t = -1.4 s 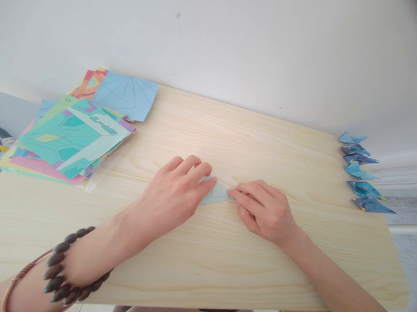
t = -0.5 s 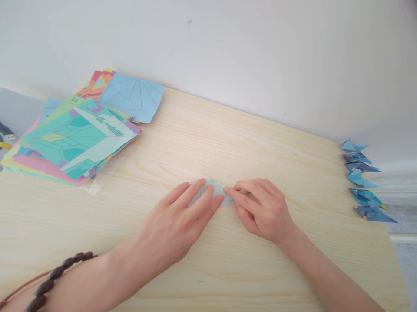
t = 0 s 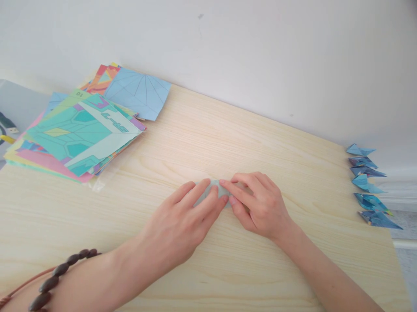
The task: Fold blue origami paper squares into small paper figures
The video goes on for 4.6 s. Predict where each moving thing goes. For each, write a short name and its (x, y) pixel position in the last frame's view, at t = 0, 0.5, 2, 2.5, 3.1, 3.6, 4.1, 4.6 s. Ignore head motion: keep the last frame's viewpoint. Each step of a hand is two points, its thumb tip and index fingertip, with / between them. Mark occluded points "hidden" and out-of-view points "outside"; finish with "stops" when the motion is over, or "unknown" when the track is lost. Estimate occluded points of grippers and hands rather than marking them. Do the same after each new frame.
light blue folded origami paper: (217, 193) (217, 192) (219, 194) (221, 194) (223, 203) (218, 193) (222, 189) (221, 185)
left hand: (204, 211)/(225, 198) (204, 212)/(223, 201) (204, 210)/(225, 199) (204, 210)/(225, 199) (208, 204)/(224, 192) (206, 204)/(213, 190) (214, 201)/(216, 196) (209, 203)/(226, 196)
right hand: (234, 198)/(222, 183) (233, 199)/(220, 183) (252, 212)/(242, 201) (257, 215)/(246, 206) (236, 211)/(236, 187) (228, 219)/(224, 205) (231, 223)/(228, 197) (240, 194)/(239, 198)

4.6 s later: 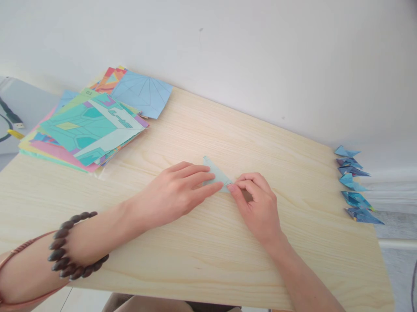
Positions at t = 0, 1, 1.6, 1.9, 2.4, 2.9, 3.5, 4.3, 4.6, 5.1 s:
left hand: (205, 194)/(221, 188) (204, 195)/(205, 195) (206, 193)/(207, 192) (203, 195)/(213, 194) (203, 195)/(210, 193) (200, 191)/(212, 191) (198, 189)/(211, 192) (202, 199)/(214, 192) (201, 201)/(213, 193) (200, 202)/(214, 193)
right hand: (234, 187)/(233, 192) (229, 196)/(226, 197) (225, 191)/(231, 194) (225, 190)/(230, 193) (230, 193)/(230, 190) (229, 192)/(229, 191) (231, 192)/(229, 189) (230, 194)/(220, 187) (232, 209)/(219, 196) (229, 204)/(217, 196)

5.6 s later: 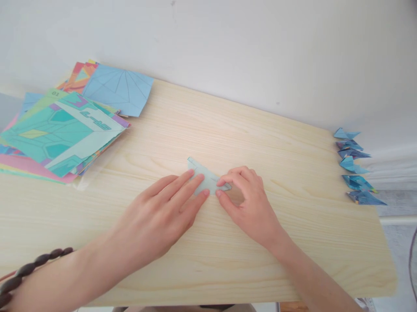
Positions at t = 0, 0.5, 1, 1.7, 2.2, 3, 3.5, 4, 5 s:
light blue folded origami paper: (207, 180) (206, 180) (207, 182) (209, 177) (223, 173) (221, 172) (220, 170) (220, 170) (226, 172)
left hand: (185, 211)/(206, 196) (184, 211)/(206, 196) (187, 211)/(204, 200) (205, 216)/(217, 195) (220, 211)/(235, 190) (220, 179)/(223, 164) (222, 180)/(228, 161) (224, 183)/(227, 161) (222, 180)/(231, 162)
right hand: (223, 192)/(219, 188) (235, 188)/(226, 180) (235, 185)/(226, 179) (238, 172)/(226, 165) (239, 168)/(237, 161) (234, 176)/(233, 165) (235, 176)/(235, 162) (231, 179)/(236, 163) (236, 174)/(240, 160)

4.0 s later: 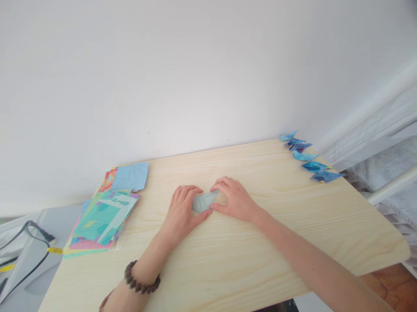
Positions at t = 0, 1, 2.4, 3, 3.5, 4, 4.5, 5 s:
light blue folded origami paper: (203, 202) (207, 202) (206, 197) (205, 197) (205, 198) (204, 200) (207, 200) (214, 197)
left hand: (208, 210)/(205, 194) (206, 209)/(208, 193) (198, 206)/(203, 204) (200, 206)/(200, 203) (199, 206)/(200, 203) (197, 205)/(199, 207) (195, 211)/(203, 204) (198, 215)/(208, 199)
right hand: (213, 205)/(213, 193) (216, 200)/(214, 189) (211, 203)/(209, 201) (209, 206)/(211, 200) (213, 205)/(212, 201) (210, 206)/(211, 201) (215, 198)/(206, 188) (221, 197)/(215, 189)

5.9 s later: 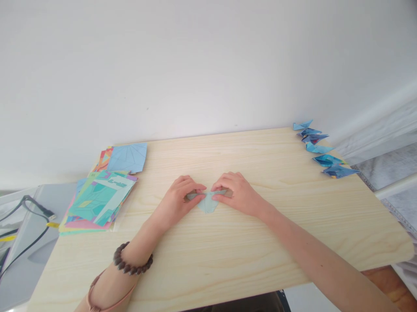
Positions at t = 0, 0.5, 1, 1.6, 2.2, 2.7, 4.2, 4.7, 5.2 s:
light blue folded origami paper: (208, 200) (207, 198) (206, 199) (210, 193) (208, 198) (207, 199) (209, 198) (208, 198) (207, 191)
right hand: (214, 198)/(215, 193) (214, 195)/(214, 192) (214, 195)/(212, 191) (218, 187)/(214, 185) (216, 193)/(214, 190) (215, 196)/(211, 191) (215, 191)/(216, 192) (214, 189)/(215, 191) (216, 191)/(213, 180)

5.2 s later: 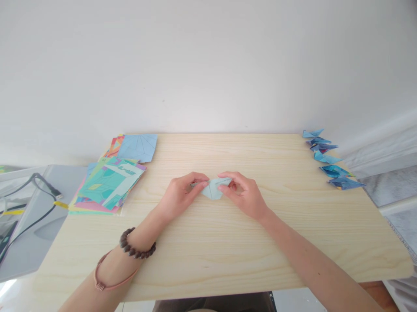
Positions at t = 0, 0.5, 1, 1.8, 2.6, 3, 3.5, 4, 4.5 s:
left hand: (206, 186)/(207, 181) (207, 191)/(213, 177) (207, 190)/(212, 177) (209, 181)/(211, 170) (209, 184)/(211, 168) (209, 184)/(211, 169) (209, 183)/(211, 173) (209, 183)/(211, 176) (203, 181)/(205, 164)
right hand: (223, 188)/(220, 177) (227, 183)/(220, 175) (227, 186)/(221, 180) (223, 194)/(219, 192) (220, 195)/(218, 195) (223, 193)/(222, 196) (223, 189)/(223, 194) (220, 194)/(219, 195) (224, 187)/(223, 192)

